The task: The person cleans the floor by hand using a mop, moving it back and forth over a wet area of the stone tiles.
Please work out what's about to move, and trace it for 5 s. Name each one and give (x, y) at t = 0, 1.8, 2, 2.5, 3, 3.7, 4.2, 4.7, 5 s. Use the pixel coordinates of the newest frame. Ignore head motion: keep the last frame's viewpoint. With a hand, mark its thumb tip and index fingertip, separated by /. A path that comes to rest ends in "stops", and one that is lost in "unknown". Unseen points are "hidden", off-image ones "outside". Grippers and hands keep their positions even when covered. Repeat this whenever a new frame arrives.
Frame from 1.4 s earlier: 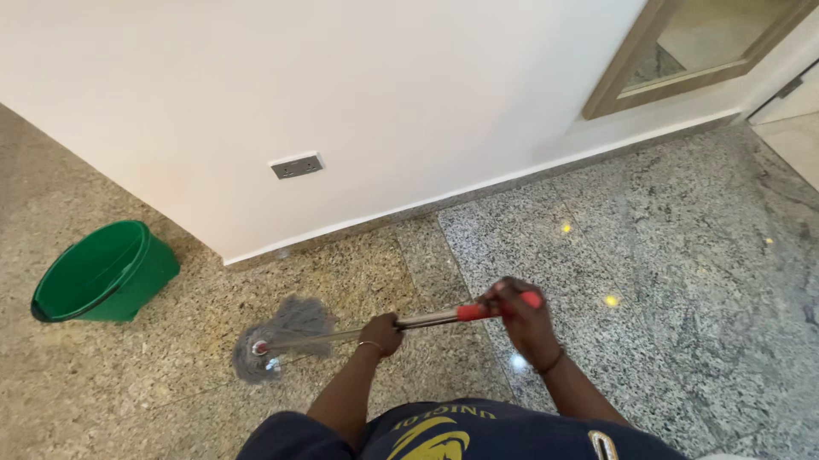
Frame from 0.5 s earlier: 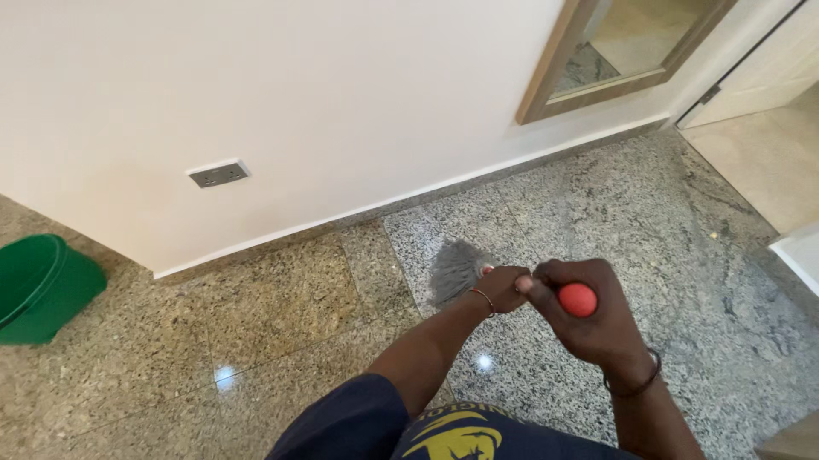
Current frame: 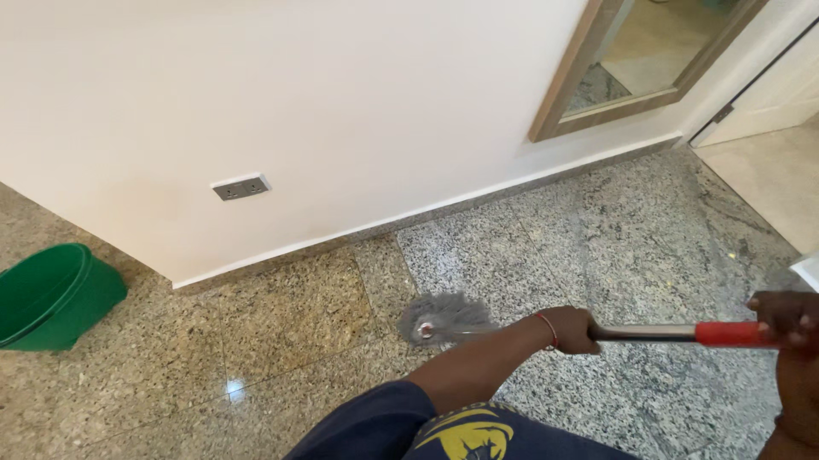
grey string mop with red grip: (604, 332) (576, 331) (481, 319) (307, 374) (471, 308) (501, 300) (286, 370) (425, 290) (491, 277)
left hand: (597, 353)/(590, 346) (577, 350)/(560, 345) (486, 336)/(474, 333) (316, 375)/(311, 373) (484, 322)/(475, 315) (510, 317)/(500, 313) (299, 371)/(289, 370) (438, 301)/(432, 297) (503, 286)/(499, 283)

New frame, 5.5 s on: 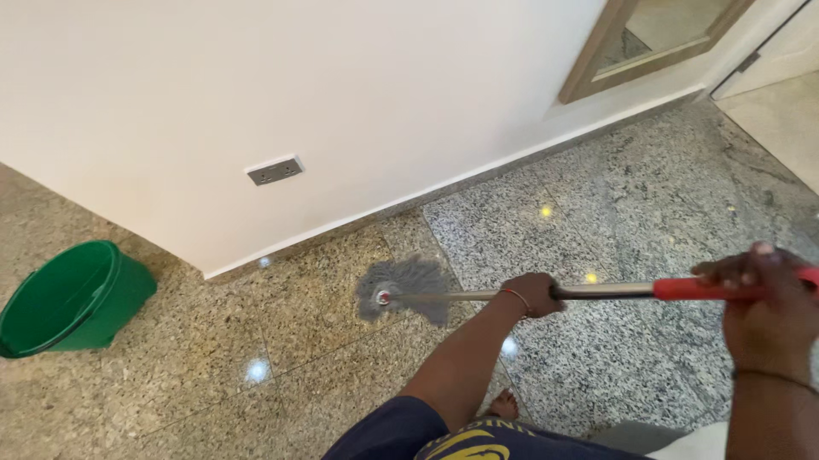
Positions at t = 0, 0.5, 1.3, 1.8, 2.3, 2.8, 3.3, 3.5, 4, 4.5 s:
grey string mop with red grip: (566, 293) (333, 320) (503, 258) (555, 286) (361, 337) (459, 286) (617, 302) (639, 328) (450, 310) (451, 317)
left hand: (563, 310)/(552, 303) (341, 322)/(335, 320) (502, 264)/(506, 260) (552, 301)/(541, 298) (366, 341)/(359, 343) (461, 291)/(458, 286) (606, 312)/(597, 307) (628, 342)/(616, 336) (449, 320)/(440, 317) (450, 321)/(444, 318)
right hand: (756, 260)/(751, 295) (393, 295)/(387, 307) (552, 274)/(544, 275) (740, 240)/(733, 260) (438, 291)/(437, 309) (555, 272)/(546, 284) (735, 324)/(717, 323) outside (565, 259)/(562, 279) (560, 291)/(556, 311)

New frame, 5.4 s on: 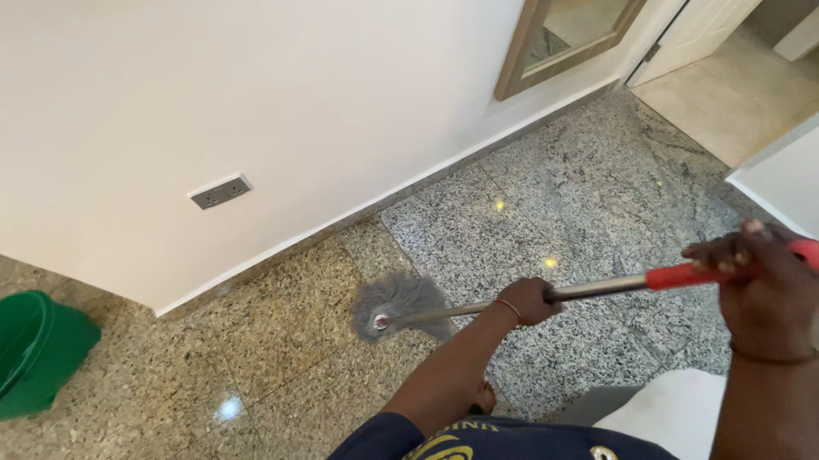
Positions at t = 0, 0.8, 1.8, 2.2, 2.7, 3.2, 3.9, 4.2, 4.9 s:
grey string mop with red grip: (559, 294) (337, 357) (459, 265) (374, 260) (386, 276) (441, 205) (510, 217) (578, 238) (473, 198)
left hand: (559, 311)/(549, 307) (348, 361)/(339, 358) (494, 260)/(497, 229) (402, 221)/(408, 221) (426, 216)/(430, 214) (483, 157)/(479, 176) (447, 156)/(461, 167) (553, 185)/(566, 194) (553, 167)/(549, 172)
right hand: (745, 231)/(738, 269) (404, 321)/(400, 330) (430, 263)/(431, 258) (376, 267)/(373, 247) (395, 277)/(398, 267) (413, 238)/(411, 234) (490, 246)/(499, 247) (562, 261)/(568, 260) (426, 224)/(434, 226)

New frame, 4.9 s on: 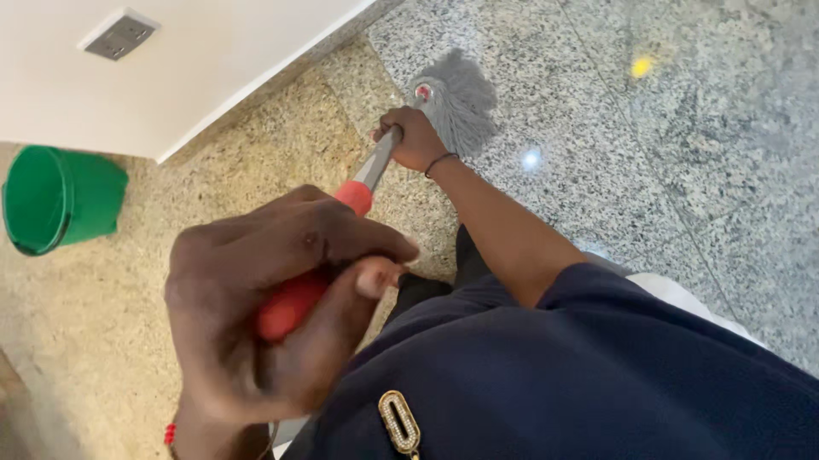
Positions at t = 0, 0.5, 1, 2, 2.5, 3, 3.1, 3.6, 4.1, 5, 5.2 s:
grey string mop with red grip: (388, 141) (345, 186) (595, 220) (524, 107) (594, 187) (700, 202) (727, 175) (646, 85) (610, 182) (616, 101) (573, 84)
left hand: (355, 248)/(368, 238) outside/(39, 187) (520, 165)/(535, 168) (712, 8)/(677, 42) (516, 38)/(531, 53) (790, 107)/(781, 122) outside outside/(796, 62) (534, 33)/(545, 48) outside outside/(787, 98)
right hand: (376, 137)/(390, 137) (366, 195)/(374, 190) (587, 220)/(600, 223) (471, 113)/(469, 108) (556, 205)/(565, 207) (646, 207)/(653, 207) (658, 172)/(663, 181) (572, 89)/(579, 91) (566, 198)/(574, 200) (551, 95)/(546, 99) (499, 93)/(502, 96)

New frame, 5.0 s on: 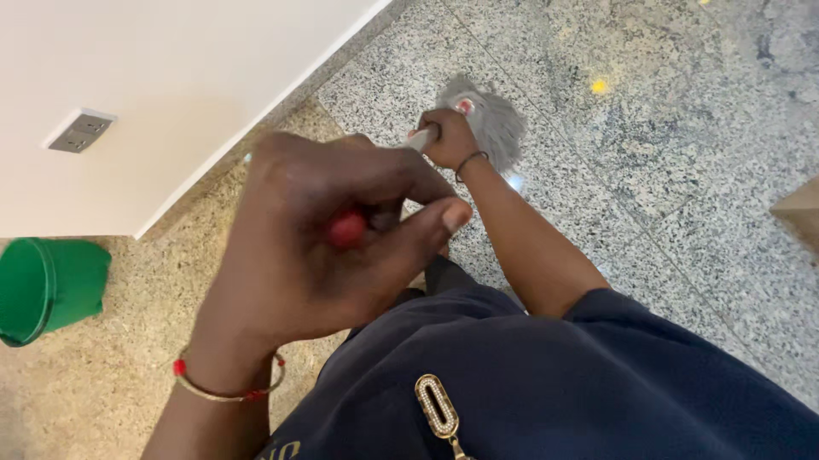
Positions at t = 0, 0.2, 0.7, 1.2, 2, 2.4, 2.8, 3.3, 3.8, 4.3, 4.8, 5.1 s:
grey string mop with red grip: (424, 138) (379, 130) (404, 211) (573, 258) (348, 148) (367, 184) (514, 246) (456, 239) (270, 168) (237, 222) (332, 271) (208, 268)
left hand: (457, 201)/(438, 208) (365, 162)/(362, 165) (132, 97)/(165, 112) (508, 189)/(521, 200) (392, 142)/(385, 147) unknown
right hand: (428, 126)/(424, 130) (375, 134)/(381, 135) (402, 226)/(412, 223) (570, 261)/(578, 255) (370, 134)/(373, 139) (372, 195)/(380, 196) (501, 254)/(513, 252) (459, 231)/(468, 233) (299, 145)/(303, 147) (282, 225)/(293, 220) (377, 268)/(388, 263) (288, 254)/(292, 238)

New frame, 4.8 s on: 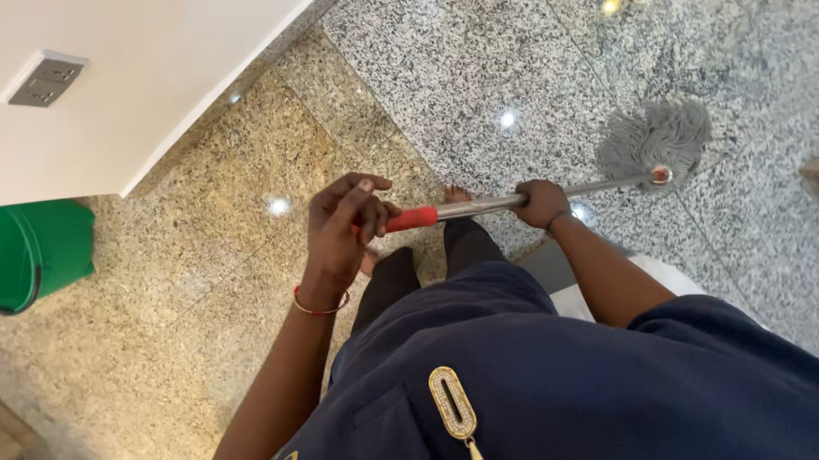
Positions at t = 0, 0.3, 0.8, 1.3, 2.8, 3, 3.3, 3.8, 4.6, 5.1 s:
grey string mop with red grip: (511, 201) (407, 185) (194, 166) (256, 207) (253, 218) (284, 251) (371, 266) (271, 298) (222, 271) (430, 258)
left hand: (360, 179)/(382, 188) (150, 193)/(194, 207) outside/(25, 308) outside unknown
right hand: (505, 207)/(515, 202) (426, 184)/(429, 167) (229, 156)/(243, 157) (287, 213)/(306, 206) (256, 232)/(275, 227) (307, 248)/(334, 245) (378, 260)/(407, 258) (278, 294)/(325, 279) (282, 235)/(299, 227) (453, 242)/(468, 235)

